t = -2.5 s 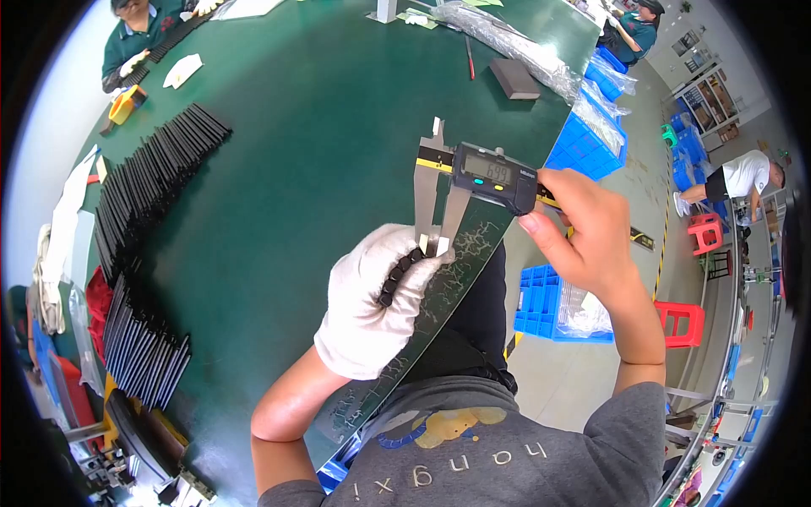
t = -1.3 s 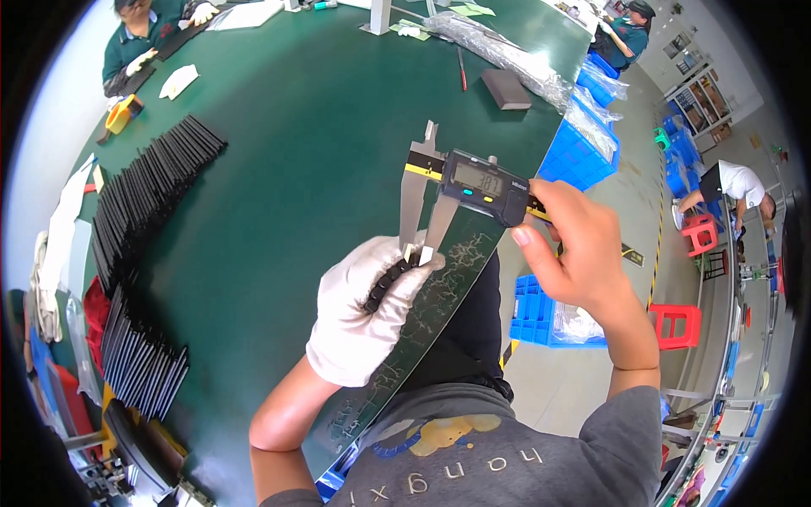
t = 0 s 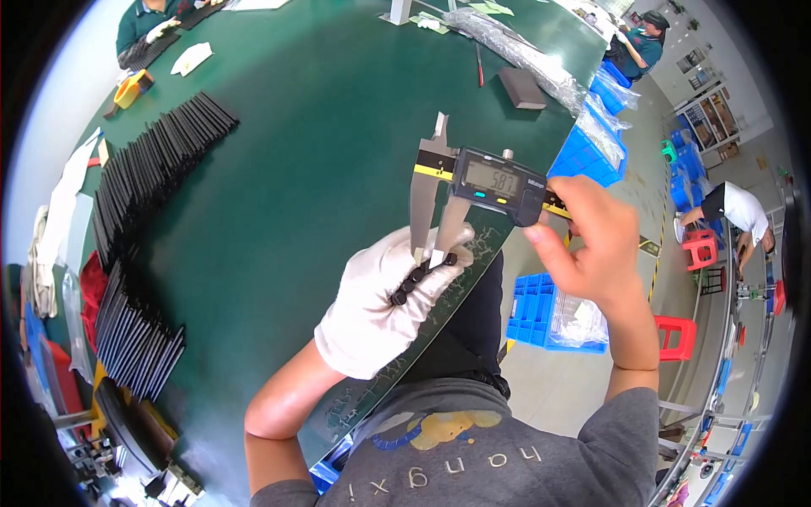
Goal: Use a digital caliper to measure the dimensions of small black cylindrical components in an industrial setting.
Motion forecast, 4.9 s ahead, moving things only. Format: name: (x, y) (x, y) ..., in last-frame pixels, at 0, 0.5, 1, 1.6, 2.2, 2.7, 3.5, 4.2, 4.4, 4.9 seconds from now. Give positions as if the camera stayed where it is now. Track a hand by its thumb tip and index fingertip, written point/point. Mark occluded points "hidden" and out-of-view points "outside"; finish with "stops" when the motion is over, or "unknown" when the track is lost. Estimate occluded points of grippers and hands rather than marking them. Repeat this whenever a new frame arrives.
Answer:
digital caliper: (501, 186) (498, 192) (497, 192) (484, 193) (493, 202) (507, 182) (499, 190) (506, 179) (506, 183) (497, 192)
bundle of black rods: (418, 276) (413, 278) (400, 270) (404, 272) (415, 272) (430, 286) (441, 293) (453, 276) stops
left hand: (450, 269)/(459, 244) (448, 270)/(460, 239) (437, 260)/(444, 236) (442, 263)/(445, 234) (446, 258)/(451, 232) (445, 324)/(462, 316) (444, 340)/(470, 333) (474, 307)/(495, 301) (477, 312)/(496, 305) (477, 315)/(494, 299)
right hand: (525, 226)/(547, 191) (522, 228)/(557, 202) (517, 234)/(542, 199) (507, 232)/(545, 209) (518, 242)/(539, 207) (522, 227)/(534, 190) (511, 232)/(534, 194) (524, 227)/(541, 193) (521, 233)/(540, 200) (517, 239)/(543, 212)

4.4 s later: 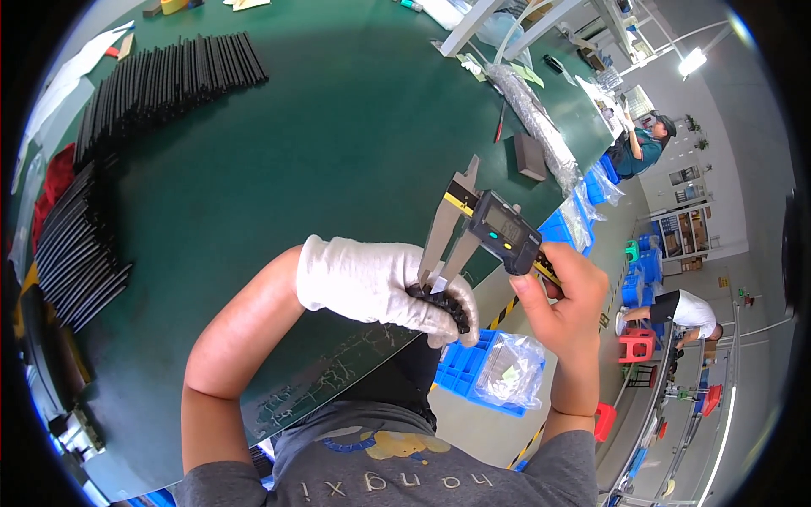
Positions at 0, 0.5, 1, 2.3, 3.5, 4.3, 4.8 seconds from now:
digital caliper: (507, 233) (495, 239) (500, 242) (469, 209) (456, 244) (460, 227) (468, 207)
bundle of black rods: (442, 303) (442, 307) (443, 297) (336, 216) (225, 72) hidden hidden
left hand: (458, 340)/(471, 338) (455, 342)/(469, 333) (456, 328)/(465, 319) (362, 176)/(357, 198) (222, 67)/(202, 53) (293, 59)/(280, 48) (310, 165)/(312, 145)
right hand: (506, 280)/(531, 257) (501, 285)/(529, 268) (506, 288)/(529, 265) (473, 233)/(480, 232) (458, 265)/(475, 257) (463, 249)/(476, 243) (470, 231)/(484, 227)

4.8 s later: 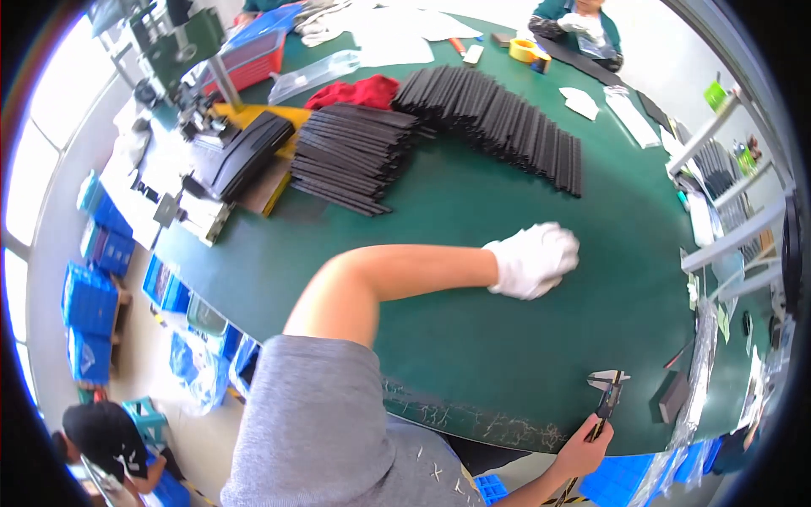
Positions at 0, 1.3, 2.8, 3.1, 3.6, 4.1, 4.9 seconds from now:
digital caliper: (610, 398) (611, 405) (587, 387) (585, 380) (605, 397) (608, 403) (600, 398)
bundle of black rods: hidden hidden hidden hidden (306, 164) (452, 236) (578, 333)
left hand: (554, 277)/(566, 265) (350, 157)/(387, 131) (331, 171)/(344, 148) (325, 170)/(341, 147) (331, 171)/(340, 163) (452, 235)/(461, 225) (589, 359)/(605, 350)
right hand: (595, 415)/(604, 421) (598, 421)/(608, 425) (574, 399)/(580, 414) (574, 400)/(584, 409) (593, 412)/(602, 416) (595, 416)/(604, 422) (587, 412)/(596, 420)

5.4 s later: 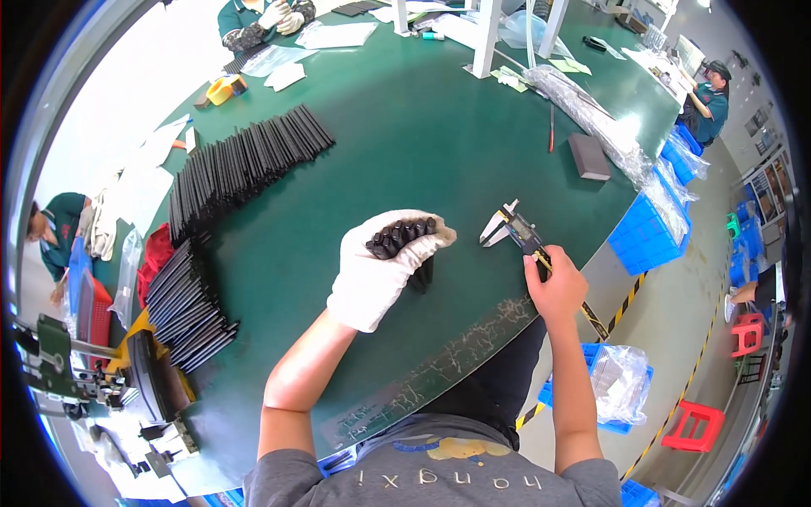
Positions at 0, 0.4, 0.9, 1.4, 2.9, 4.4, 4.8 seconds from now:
digital caliper: (526, 237) (533, 231) (533, 227) (536, 225) (570, 277) (541, 298) (573, 326)
bundle of black rods: (403, 238) (373, 243) (225, 382) (206, 379) (429, 286) (433, 293) (452, 270)
left hand: (434, 242)/(433, 224) (398, 247)/(389, 233) (250, 367)/(244, 351) (234, 372)/(225, 350) (469, 280)/(468, 266) (433, 265)/(430, 247) (484, 272)/(484, 253)
right hand: (530, 257)/(544, 254) (536, 254)/(550, 246) (537, 247)/(551, 239) (541, 246)/(555, 239) (578, 308)/(622, 296) (511, 308)/(533, 319) (560, 336)/(557, 339)

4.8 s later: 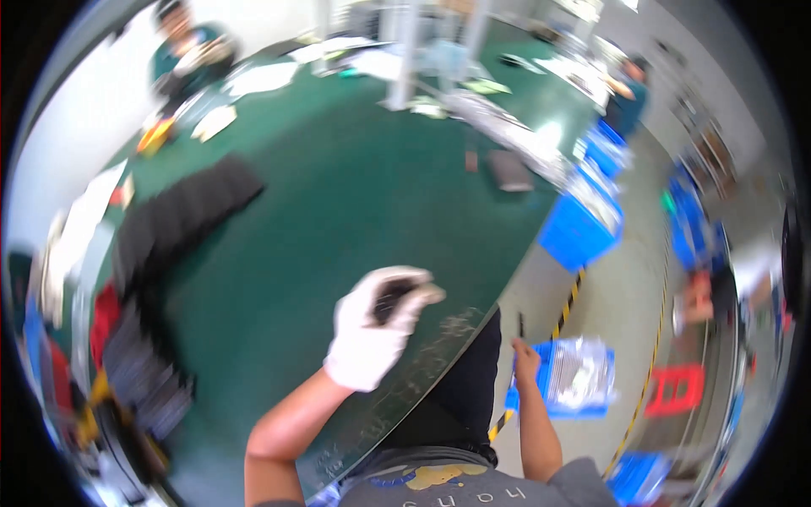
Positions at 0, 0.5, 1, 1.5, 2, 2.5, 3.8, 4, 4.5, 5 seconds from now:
digital caliper: (521, 326) (519, 269) (487, 294) (498, 269) (482, 277) (470, 283) (466, 234) (456, 247) (462, 273) (461, 267)
bundle of black rods: (390, 299) (397, 319) (357, 321) (373, 333) (362, 324) (365, 328) (363, 331) (364, 341) (353, 360) (368, 355)
left hand: (421, 294)/(417, 277) (432, 312)/(429, 297) (387, 306)/(384, 295) (405, 326)/(407, 310) (397, 314)/(397, 299) (395, 316)/(393, 302) (399, 322)/(396, 305) (402, 329)/(397, 311) (390, 346)/(386, 329) (405, 342)/(399, 325)
right hand: (511, 338)/(509, 342) (535, 296)/(553, 271) (510, 315)/(531, 279) (518, 297)/(536, 271) (508, 299)/(535, 277) (485, 302)/(500, 292) (484, 269)/(494, 241) (477, 281)/(484, 251) (483, 298)/(518, 276) (490, 299)/(499, 270)

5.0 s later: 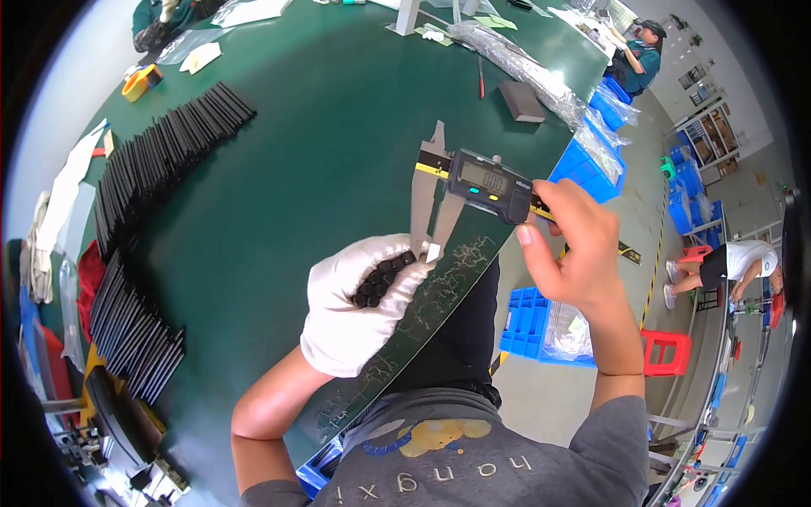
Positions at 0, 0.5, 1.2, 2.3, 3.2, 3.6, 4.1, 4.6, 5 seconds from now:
digital caliper: (492, 188) (477, 195) (414, 183) (474, 185) (472, 191) (464, 196) (482, 187) (487, 195) (481, 198)
bundle of black rods: (381, 280) (381, 288) (378, 277) (340, 268) (374, 286) (366, 289) (370, 286) (325, 260) (347, 278)
left hand: (424, 267)/(420, 245) (426, 276)/(425, 254) (360, 246)/(359, 234) (373, 247)/(373, 225) (417, 269)/(417, 246) (413, 273)/(419, 249) (411, 266)/(409, 247) (362, 238)/(363, 224) (380, 261)/(379, 244)
right hand: (521, 226)/(533, 196) (500, 231)/(524, 202) (434, 222)/(474, 207) (498, 219)/(536, 207) (496, 227)/(519, 203) (488, 230)/(522, 207) (502, 232)/(527, 201) (514, 226)/(557, 211) (511, 228)/(551, 209)

